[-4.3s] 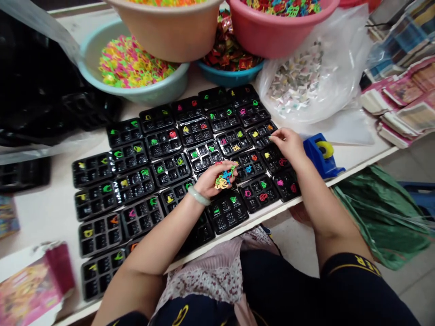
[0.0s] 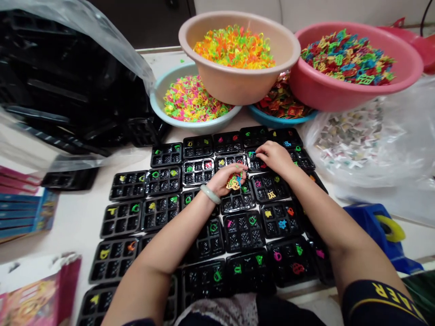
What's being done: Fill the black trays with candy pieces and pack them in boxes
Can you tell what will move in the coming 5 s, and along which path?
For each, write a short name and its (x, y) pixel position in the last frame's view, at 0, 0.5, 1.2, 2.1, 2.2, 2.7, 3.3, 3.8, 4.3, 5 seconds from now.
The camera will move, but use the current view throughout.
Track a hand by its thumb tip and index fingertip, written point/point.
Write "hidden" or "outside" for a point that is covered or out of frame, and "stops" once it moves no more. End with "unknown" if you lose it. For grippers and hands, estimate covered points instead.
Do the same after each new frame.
handful of colorful plastic pieces: (235, 182) (232, 183) (222, 182) (218, 190) (215, 192) (217, 199) (212, 226) (218, 249) (214, 266) (210, 290)
blue plastic piece: hidden hidden hidden (224, 182) (228, 175) (233, 175) (237, 174) stops
left hand: (243, 172)/(246, 170) (239, 171)/(242, 169) (225, 167)/(232, 169) (218, 171)/(228, 176) (218, 175)/(225, 178) (218, 179)/(229, 182) (217, 208)/(227, 208) (224, 224)/(233, 232) (221, 240)/(232, 246) (215, 257)/(227, 270)
right hand: (257, 155)/(254, 155) (264, 140)/(261, 141) (233, 158)/(234, 160) (222, 178)/(228, 179) (226, 174)/(230, 176) (224, 185)/(221, 181) (242, 201)/(240, 202) (229, 238)/(230, 241) (249, 249)/(246, 247) (261, 294)/(262, 298)

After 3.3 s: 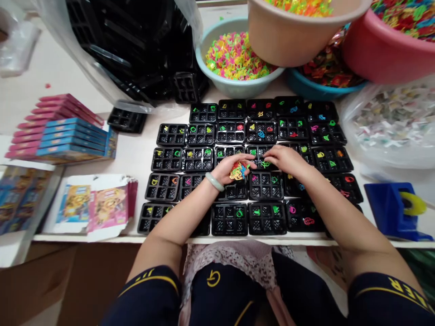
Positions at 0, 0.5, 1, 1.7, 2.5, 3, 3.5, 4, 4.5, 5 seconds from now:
handful of colorful plastic pieces: (239, 170) (242, 187) (238, 199) (233, 213) (222, 219) (213, 229) (191, 230) (209, 207) (207, 184) (208, 179)
blue plastic piece: hidden hidden hidden hidden (231, 213) (233, 211) (230, 230) stops
yellow plastic piece: hidden hidden hidden hidden hidden (233, 207) (233, 195) (228, 197) stops
left hand: (245, 157)/(254, 158) (250, 170)/(257, 176) (246, 181)/(255, 187) (240, 192)/(249, 202) (227, 202)/(230, 207) (225, 217)/(225, 213) (205, 216)/(203, 210) (217, 190)/(218, 192) (204, 167)/(209, 172) (211, 163)/(215, 166)
right hand: (266, 157)/(264, 158) (254, 179)/(254, 182) (268, 193)/(265, 192) (273, 225)/(273, 228) (229, 214)/(230, 210) (230, 212)/(232, 209) (236, 198)/(232, 196) (220, 192)/(218, 188) (206, 196)/(199, 192) (221, 158)/(223, 158)

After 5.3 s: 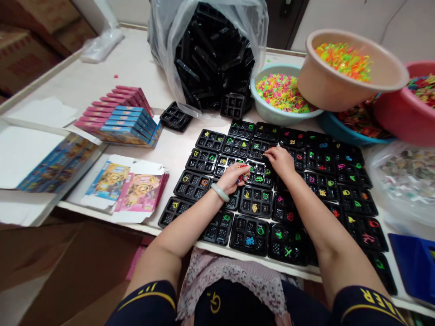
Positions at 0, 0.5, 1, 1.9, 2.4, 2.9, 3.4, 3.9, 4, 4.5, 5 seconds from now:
handful of colorful plastic pieces: (243, 177) (249, 166) (242, 162) (223, 155) (223, 159) (220, 169) (214, 179) (213, 177) (211, 178) (188, 166) (190, 180)
left hand: (252, 165)/(246, 167) (258, 153)/(256, 160) (249, 154)/(248, 152) (227, 146)/(231, 144) (226, 141)/(231, 149) (222, 148)/(228, 157) (219, 167)/(223, 167) (215, 168)/(218, 169) (213, 169)/(216, 168) (196, 164)/(195, 164) (196, 165)/(201, 168)
right hand: (267, 153)/(265, 155) (256, 157)/(257, 158) (271, 132)/(270, 132) (241, 128)/(238, 130) (227, 147)/(227, 149) (222, 164)/(219, 163) (231, 174)/(232, 170) (213, 185)/(209, 183) (212, 182)/(210, 180) (209, 148)/(206, 145) (209, 169)/(206, 170)

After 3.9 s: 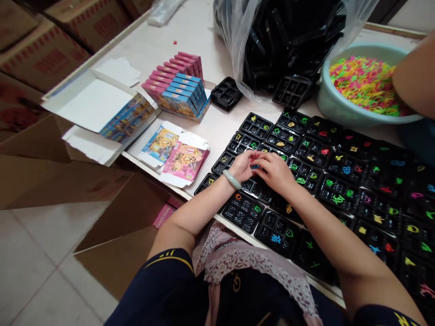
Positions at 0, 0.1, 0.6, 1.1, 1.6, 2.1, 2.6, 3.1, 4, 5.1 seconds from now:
handful of colorful plastic pieces: (254, 161) (252, 162) (230, 144) (231, 158) (237, 181) (225, 188) (218, 190) (211, 191) (228, 205) (231, 209)
left hand: (258, 153)/(262, 154) (256, 153)/(260, 153) (239, 144)/(238, 144) (241, 145)/(243, 149) (245, 160)/(254, 171) (236, 178)/(236, 179) (240, 193)/(242, 187) (209, 175)/(217, 179) (230, 205)/(230, 198) (228, 212)/(232, 206)
right hand: (253, 170)/(248, 166) (253, 166)/(251, 163) (252, 130)/(249, 127) (253, 153)/(249, 152) (242, 182)/(242, 182) (264, 190)/(264, 193) (233, 190)/(231, 189) (218, 186)/(214, 180) (227, 207)/(230, 201) (231, 208)/(234, 203)

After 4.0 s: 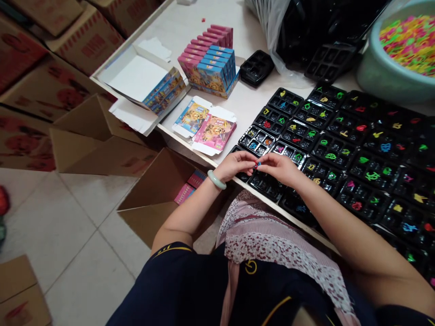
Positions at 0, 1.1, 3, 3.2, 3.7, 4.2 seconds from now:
left hand: (259, 164)/(257, 161) (260, 166)/(261, 165) outside outside outside outside

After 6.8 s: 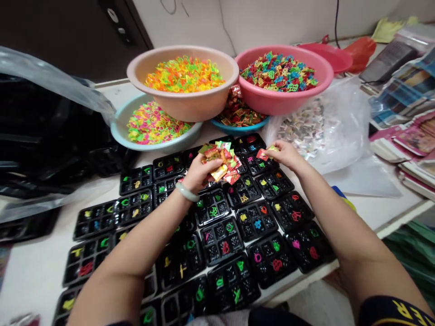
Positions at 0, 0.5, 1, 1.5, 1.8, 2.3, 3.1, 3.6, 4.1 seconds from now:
handful of wrapped candies: (223, 161) (226, 182) (249, 203) (273, 223) (260, 225) (246, 223) (240, 242) (236, 231) (214, 216)
yellow-green candy packet: (273, 149) hidden hidden hidden (278, 178) stops
green candy packet: hidden hidden hidden (287, 187) (296, 194) (295, 200) (295, 200) (295, 200) hidden
red candy packet: hidden hidden hidden hidden hidden hidden hidden (250, 249) (275, 249)
left hand: (225, 162)/(222, 154) (228, 183)/(225, 175) (253, 207)/(248, 191) (275, 229)/(271, 208) (266, 229)/(262, 210) (250, 227)/(247, 208) (242, 247)/(237, 224) (237, 234)/(231, 216) (215, 222)/(211, 206)
right hand: (264, 151)/(266, 151) (272, 151)/(269, 152) (267, 177)/(263, 171) (291, 193)/(291, 189) (297, 200)/(301, 195) (311, 207)/(309, 202) (270, 247)/(265, 247) (250, 250)/(253, 241) (265, 215)/(270, 214)

